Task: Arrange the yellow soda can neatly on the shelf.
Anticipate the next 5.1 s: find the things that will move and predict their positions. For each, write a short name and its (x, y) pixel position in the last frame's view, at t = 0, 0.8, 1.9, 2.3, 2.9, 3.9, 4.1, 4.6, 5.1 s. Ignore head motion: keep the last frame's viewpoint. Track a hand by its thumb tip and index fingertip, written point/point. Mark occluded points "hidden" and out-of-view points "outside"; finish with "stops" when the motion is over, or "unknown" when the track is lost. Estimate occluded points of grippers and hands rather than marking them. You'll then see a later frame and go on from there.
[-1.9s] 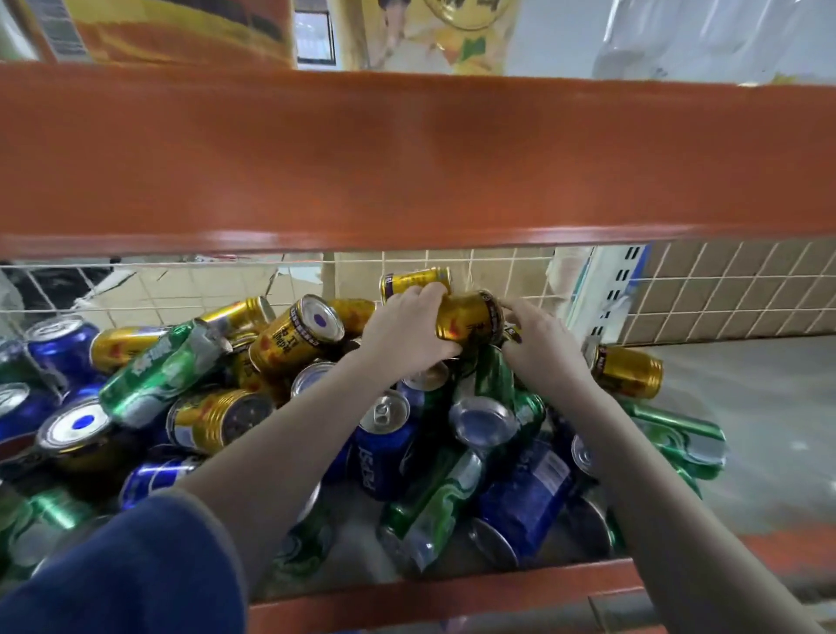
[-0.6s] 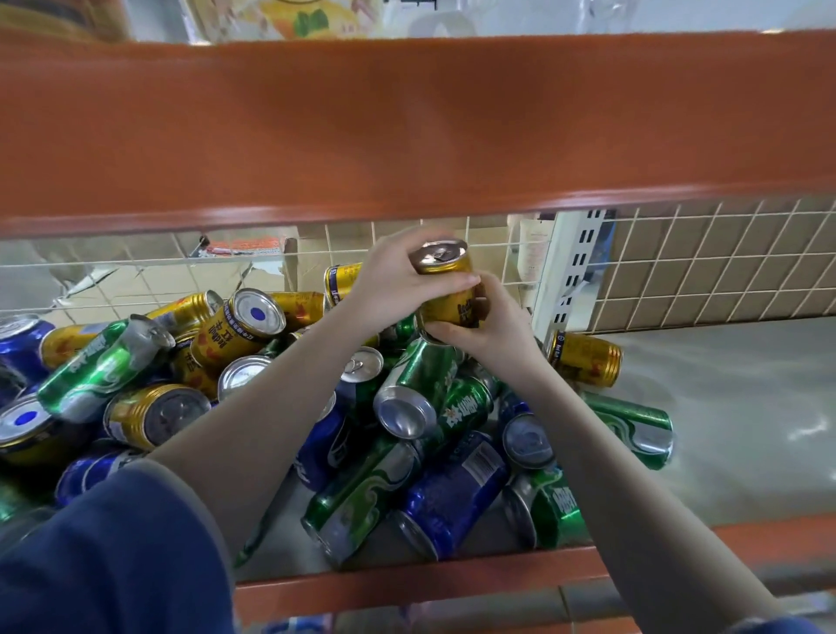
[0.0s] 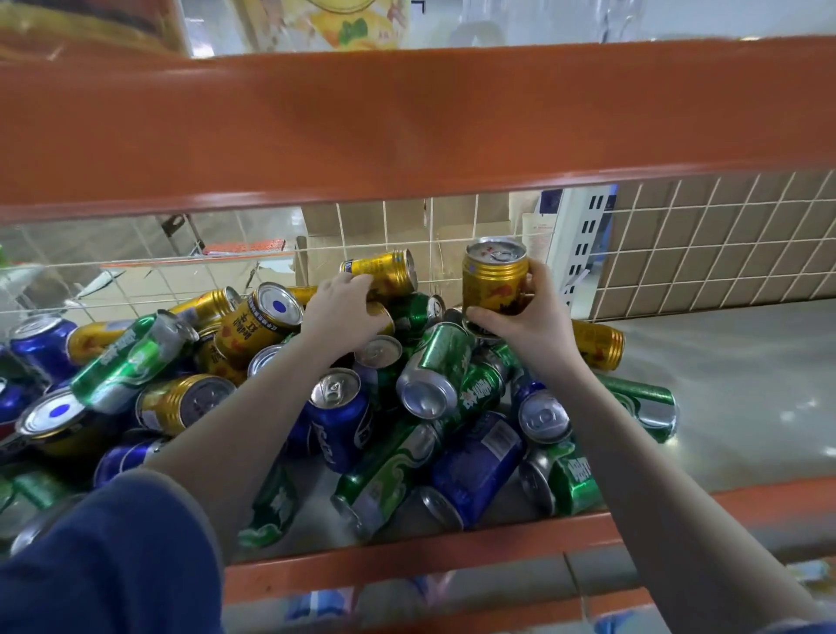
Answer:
gold Red Bull can: (495, 277) (491, 279) (527, 273) (626, 313) outside outside (819, 313) (781, 307) (726, 295)
gold Red Bull can: (381, 275) (383, 272) (378, 242) (417, 251) (803, 314) (700, 318) (692, 308) (674, 306) (672, 308)
left hand: (386, 313)/(370, 281) (385, 294)/(369, 262) (406, 251)/(365, 211) (446, 241)/(406, 207) (815, 301)/(765, 273) (726, 325)/(675, 295) (714, 319)/(678, 288) (700, 316)/(659, 287) (712, 365)/(669, 330)
right hand: (465, 312)/(508, 259) (463, 312)/(507, 260) (495, 301)/(544, 245) (586, 339)/(658, 273) outside (823, 342)/outside (807, 339)/(825, 286) (773, 329)/(786, 281) (720, 317)/(730, 272)

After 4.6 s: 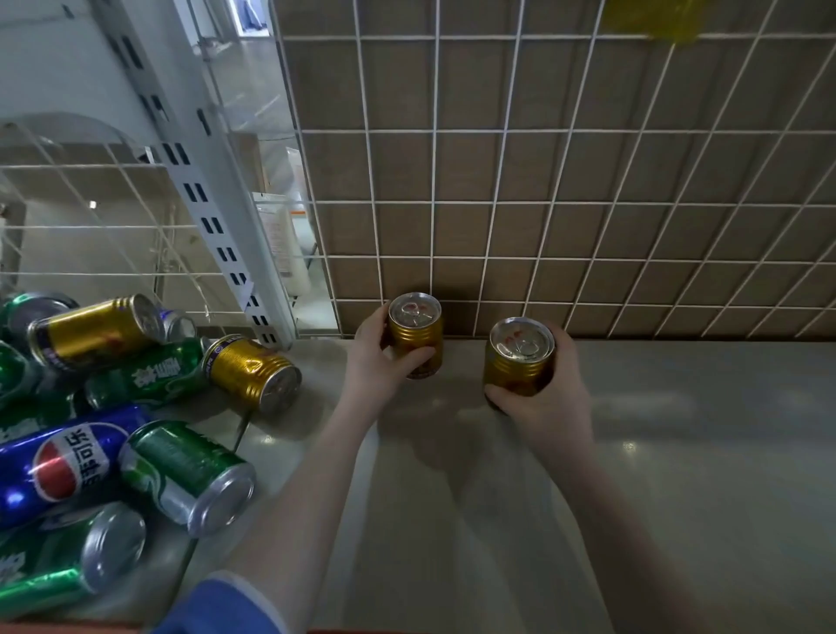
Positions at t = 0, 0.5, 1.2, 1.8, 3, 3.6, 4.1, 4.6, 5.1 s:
gold Red Bull can: (519, 359) (487, 327) (477, 326) stops
left hand: (431, 353)/(399, 306) (405, 425)/(370, 370) (400, 422)/(370, 394) (277, 488)/(242, 442) outside outside outside outside outside
right hand: (486, 391)/(535, 323) (461, 357)/(499, 296) (450, 355)/(502, 291) (419, 453)/(430, 418) outside outside outside outside outside

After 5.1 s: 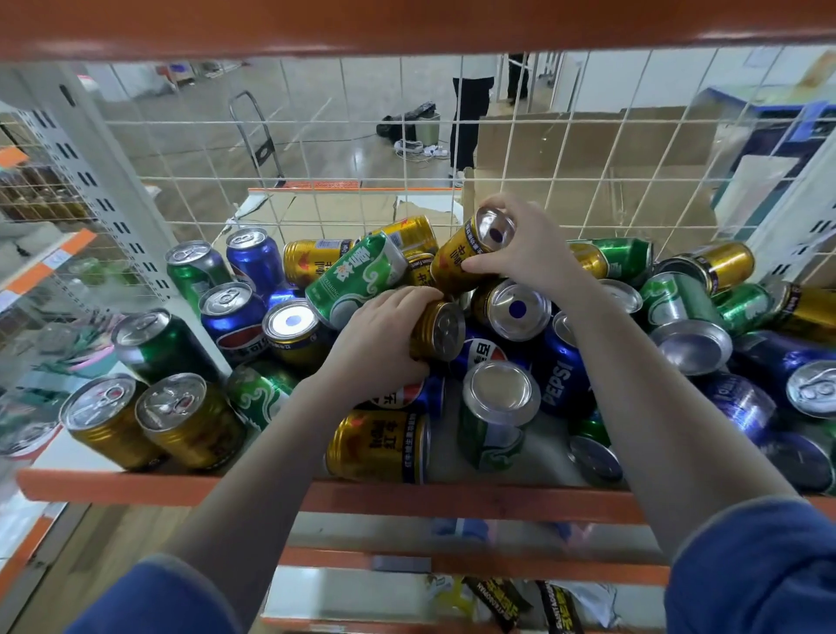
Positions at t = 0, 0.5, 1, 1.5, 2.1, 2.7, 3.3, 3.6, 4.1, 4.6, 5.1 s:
gold Red Bull can: (432, 329) (439, 315) (441, 311) (440, 292) (478, 223) (755, 257) outside outside outside outside outside
gold Red Bull can: (472, 248) (489, 224) (522, 205) (543, 199) (660, 215) outside outside outside outside outside outside
left hand: (431, 363)/(442, 286) (452, 346)/(442, 272) (467, 334)/(440, 272) (465, 311)/(428, 246) (515, 250)/(459, 176) (795, 260)/(731, 186) outside outside outside outside outside
right hand: (461, 260)/(480, 203) (469, 230)/(498, 160) (499, 210)/(545, 139) (521, 206)/(561, 144) (633, 214)/(687, 141) outside outside outside outside outside outside

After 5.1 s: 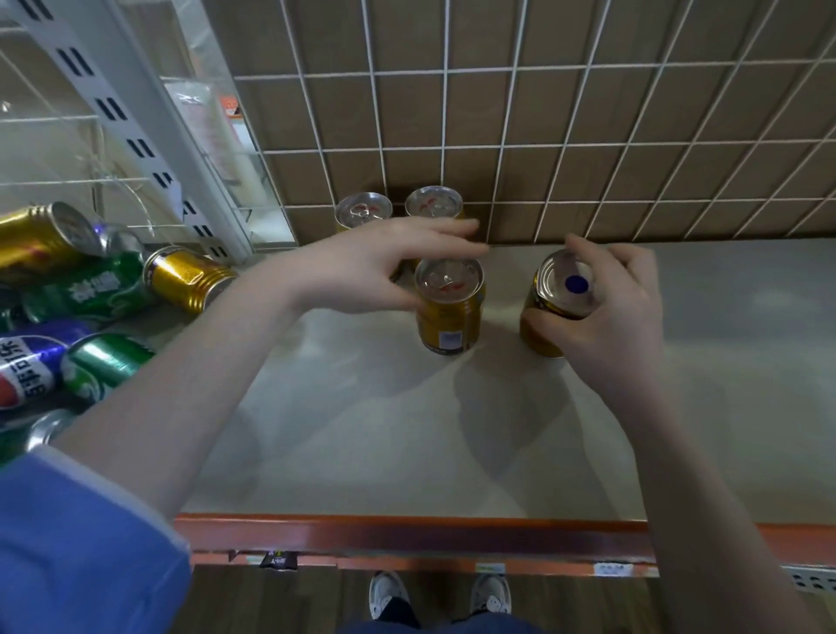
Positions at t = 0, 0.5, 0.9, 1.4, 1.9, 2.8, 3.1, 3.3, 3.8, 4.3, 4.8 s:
gold Red Bull can: (449, 303) (468, 296) (470, 291) (501, 241) stops
gold Red Bull can: (558, 301) (577, 299) (591, 301) (591, 299) (596, 289) (586, 285) (578, 266) (579, 255) (625, 261) (616, 265) (616, 286)
left hand: (433, 300)/(491, 240) (518, 291)/(485, 236) (460, 294)/(516, 253) (501, 238)/(542, 196) (491, 225)/(546, 198) (484, 231)/(492, 190) (448, 325)/(440, 309) (452, 332)/(441, 307) stops
right hand: (532, 313)/(572, 236) (551, 311)/(591, 232) (562, 312)/(601, 234) (565, 311)/(599, 233) (567, 304)/(602, 229) (560, 298)/(589, 224) (555, 274)/(582, 195) (559, 262)/(588, 183) (616, 282)/(609, 220) (619, 287)/(647, 226) (617, 321)/(609, 248)

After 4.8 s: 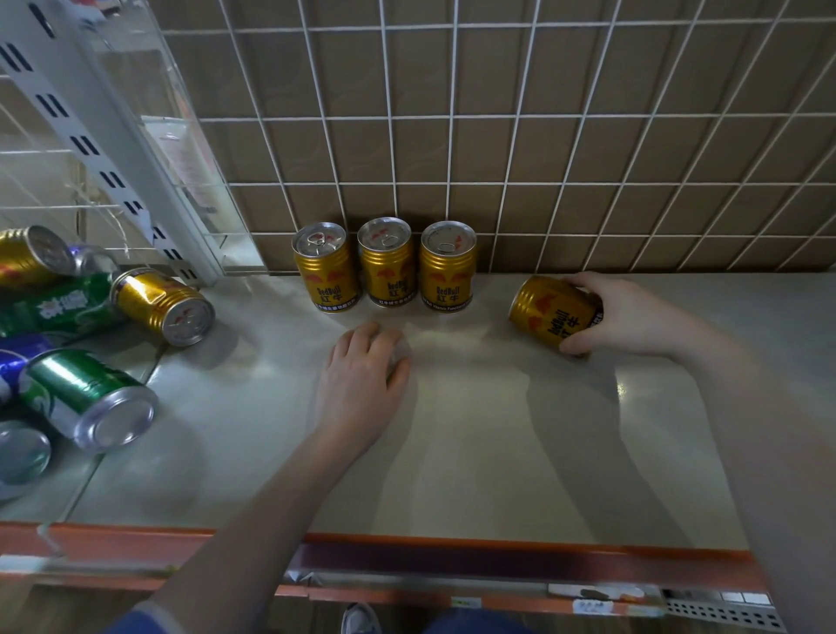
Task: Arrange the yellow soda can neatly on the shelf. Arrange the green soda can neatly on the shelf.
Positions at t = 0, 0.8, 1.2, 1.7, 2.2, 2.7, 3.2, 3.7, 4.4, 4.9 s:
gold Red Bull can: (556, 314) (519, 262) (524, 267) (524, 268) (550, 265) (514, 268) (504, 260) (508, 263) (500, 271) (500, 271)
left hand: (400, 358)/(395, 335) (401, 355)/(396, 336) (399, 357)/(396, 335) (401, 359)/(397, 336) (401, 358)/(397, 333) (402, 356)/(396, 333) (401, 357)/(396, 334) (401, 357)/(396, 330) (291, 401)/(265, 361) outside
right hand: (555, 348)/(552, 278) (518, 279)/(508, 206) (516, 293)/(527, 219) (509, 291)/(529, 224) (551, 289)/(555, 229) (502, 285)/(505, 219) (484, 270)/(492, 205) (490, 262)/(506, 215) (412, 379)/(433, 349) outside/(35, 482)

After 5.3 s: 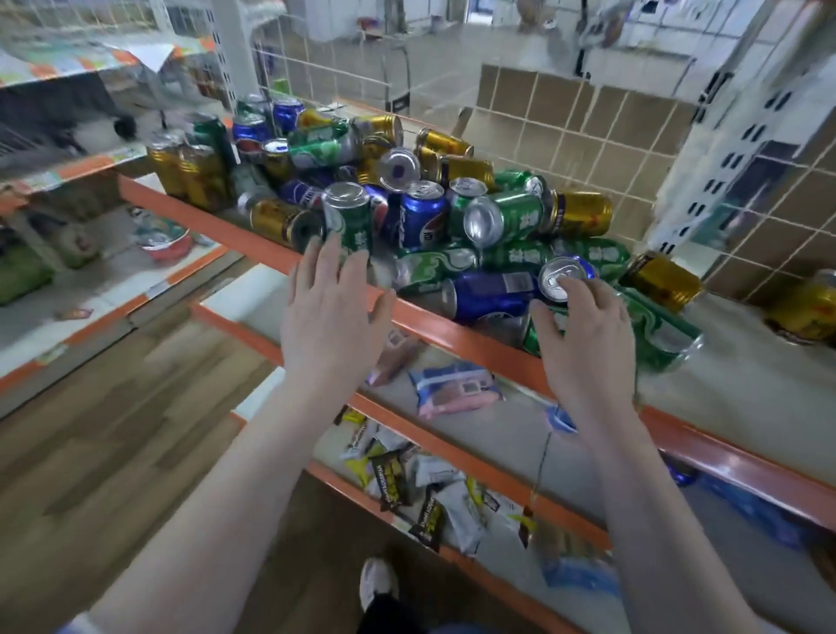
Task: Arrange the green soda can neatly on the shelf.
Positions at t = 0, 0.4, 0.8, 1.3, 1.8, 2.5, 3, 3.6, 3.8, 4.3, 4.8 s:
green Sprite can: (323, 145) (323, 145) (323, 145) (323, 145) (342, 140) (348, 129) (312, 104) (339, 143) (371, 161) (682, 254) outside
green Sprite can: (347, 217) (347, 217) (347, 217) (347, 217) (344, 218) (352, 217) (348, 204) (365, 262) (403, 286) (828, 400) outside
left hand: (385, 282)/(357, 242) (283, 181)/(263, 155) (227, 146)/(214, 127) (242, 158)/(244, 133) (329, 138)/(334, 104) (340, 140)/(333, 100) (302, 82)/(296, 55) (328, 122)/(325, 89) (361, 139)/(360, 105) (748, 247)/(723, 203) outside
right hand: (540, 300)/(562, 282) (422, 184)/(443, 174) (342, 135)/(369, 135) (322, 198)/(365, 182) (320, 201)/(369, 185) (330, 196)/(380, 177) (325, 182)/(373, 166) (339, 226)/(401, 217) (380, 246)/(442, 238) (806, 356)/outside outside

